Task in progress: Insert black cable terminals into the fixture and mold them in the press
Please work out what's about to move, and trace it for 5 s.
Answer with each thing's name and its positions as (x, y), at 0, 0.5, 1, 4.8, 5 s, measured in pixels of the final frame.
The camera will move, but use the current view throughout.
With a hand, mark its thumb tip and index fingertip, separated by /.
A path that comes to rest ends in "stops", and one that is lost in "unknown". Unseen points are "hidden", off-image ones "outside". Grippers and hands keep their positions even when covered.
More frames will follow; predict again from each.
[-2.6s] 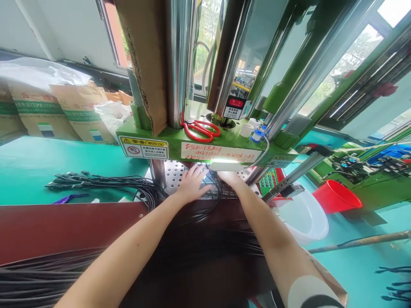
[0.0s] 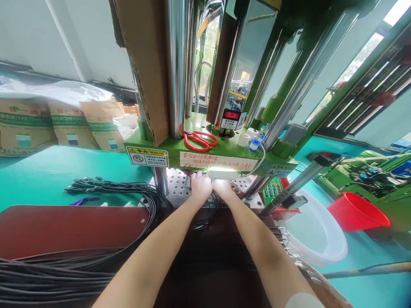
right hand: (214, 177)/(212, 178) (221, 179)/(218, 180) (214, 183)/(215, 183) (276, 290)/(276, 274) (276, 290)/(276, 270)

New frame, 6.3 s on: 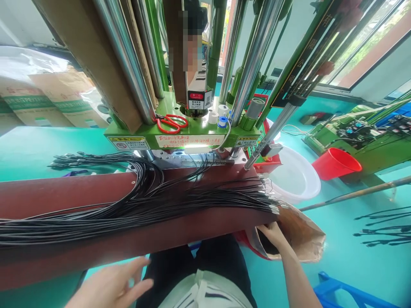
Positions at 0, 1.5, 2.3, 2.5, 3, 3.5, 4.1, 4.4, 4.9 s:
bunch of black cables with terminals: hidden hidden (264, 186) (260, 185) (264, 185) (264, 190) (265, 174) (264, 200) (248, 238)
left hand: (159, 269)/(162, 253) (218, 183)/(212, 182) (266, 188)/(261, 194) (263, 184)/(259, 188) (265, 186)/(260, 191) (269, 199)/(264, 197) (275, 184)/(269, 187) (280, 203)/(274, 207) (261, 231)/(259, 235)
right hand: (256, 220)/(257, 207) (241, 200)/(232, 185) (274, 181)/(275, 173) (274, 181)/(274, 180) (285, 178)/(287, 182) (299, 182)/(298, 185) (298, 184)/(287, 183) (293, 184)/(286, 177) (256, 210)/(241, 197)

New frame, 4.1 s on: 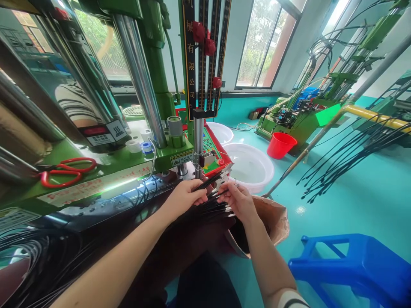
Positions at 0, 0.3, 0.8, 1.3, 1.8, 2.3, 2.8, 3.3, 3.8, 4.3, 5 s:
slotted metal fixture bar: hidden hidden hidden hidden (169, 183) (188, 202) (188, 203) (188, 201) (185, 203) (190, 199) (181, 205)
bunch of black cables with terminals: (200, 186) (205, 213) (198, 263) (184, 257) (154, 255) (173, 259) (180, 257) (173, 261) (179, 258) (178, 259) (176, 263)
left hand: (210, 192)/(207, 197) (218, 209)/(218, 215) (208, 248)/(211, 251) (193, 235)/(193, 241) (163, 226)/(163, 233) (192, 226)/(186, 233) (197, 231)/(191, 238) (172, 215)/(175, 217) (191, 224)/(187, 231) (176, 215)/(177, 221) (181, 218)/(182, 227)
right hand: (230, 183)/(223, 185) (226, 185)/(222, 179) (196, 229)/(181, 221) (183, 239)/(161, 223) (181, 194)/(175, 191) (200, 216)/(194, 208) (200, 219)/(195, 209) (200, 216)/(195, 207) (198, 219)/(194, 208) (202, 216)/(197, 206) (195, 223)/(191, 211)

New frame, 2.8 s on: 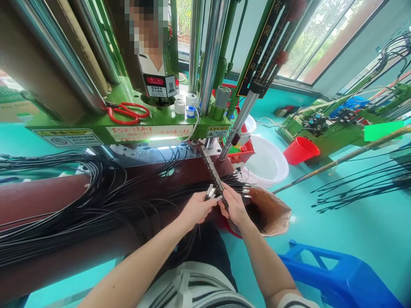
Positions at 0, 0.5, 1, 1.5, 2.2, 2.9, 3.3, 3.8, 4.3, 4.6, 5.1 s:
slotted metal fixture bar: (214, 174) (214, 172) (211, 173) (216, 171) (208, 174) (208, 175) (206, 176) (204, 178) (201, 181) (204, 179) (200, 182)
bunch of black cables with terminals: (202, 214) (197, 213) (200, 212) (199, 212) (197, 214) (195, 215) (189, 215) (186, 215) (182, 218) (183, 217) (184, 216)
left hand: (221, 199)/(213, 203) (204, 178)/(204, 182) (215, 192)/(210, 196) (205, 180)/(204, 186) (208, 184)/(206, 192) (205, 183)/(201, 189) (190, 175)/(193, 181) (197, 182)/(192, 189) (196, 182)/(190, 189) (192, 175)/(189, 188) (190, 177)/(180, 190)
right hand: (223, 190)/(217, 181) (224, 188)/(218, 180) (222, 190)/(216, 180) (225, 189)/(220, 179) (220, 192)/(214, 182) (221, 193)/(214, 183) (219, 193)/(213, 184) (219, 194)/(211, 185) (216, 196)/(208, 186) (220, 194)/(211, 185) (218, 198)/(209, 188)

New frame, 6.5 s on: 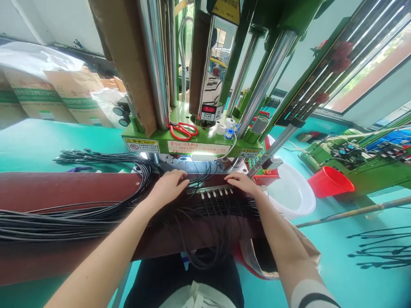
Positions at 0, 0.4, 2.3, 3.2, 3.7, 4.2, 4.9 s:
slotted metal fixture bar: hidden hidden hidden hidden hidden (206, 146) (192, 160)
bunch of black cables with terminals: (200, 178) (200, 178) (200, 178) (206, 165) (204, 163) (217, 174) (199, 214)
bunch of black cables with terminals: (217, 222) (218, 211) stops
left hand: (187, 179)/(187, 178) (192, 171)/(191, 179) (193, 174)/(192, 178) (203, 156)/(205, 156) (205, 152)/(203, 152) (216, 158)/(223, 160) (209, 216)/(210, 224)
right hand: (229, 181)/(225, 180) (230, 178)/(227, 180) (201, 147)/(202, 146) (233, 169)/(229, 166) unknown

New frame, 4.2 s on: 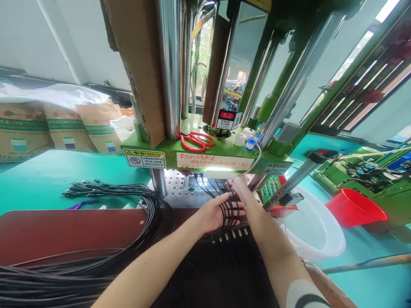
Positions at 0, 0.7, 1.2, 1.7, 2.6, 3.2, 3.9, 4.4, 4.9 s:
slotted metal fixture bar: (230, 229) (230, 229) (230, 229) (230, 229) (222, 231) (224, 192) hidden hidden hidden
slotted metal fixture bar: (215, 177) (201, 197) (214, 206) (213, 209) (213, 209) (213, 209) hidden hidden hidden
bunch of black cables with terminals: (229, 213) (210, 292) outside (116, 199) hidden hidden hidden hidden hidden
bunch of black cables with terminals: (234, 257) (234, 257) (234, 257) (234, 257) (228, 277) (233, 233) (229, 203) (218, 200) (217, 202)
left hand: (228, 193)/(235, 195) (224, 280)/(227, 294) (48, 178)/(50, 191) (134, 186)/(121, 199) (167, 221)/(168, 213) (246, 259)/(240, 250) (231, 190)/(228, 190) (221, 182)/(221, 182) (214, 181)/(212, 183)
right hand: (232, 165)/(228, 168) (232, 186)/(230, 186) (240, 195)/(239, 196) (238, 209)/(237, 205) (254, 227)/(241, 222) (250, 198)/(241, 192) unknown

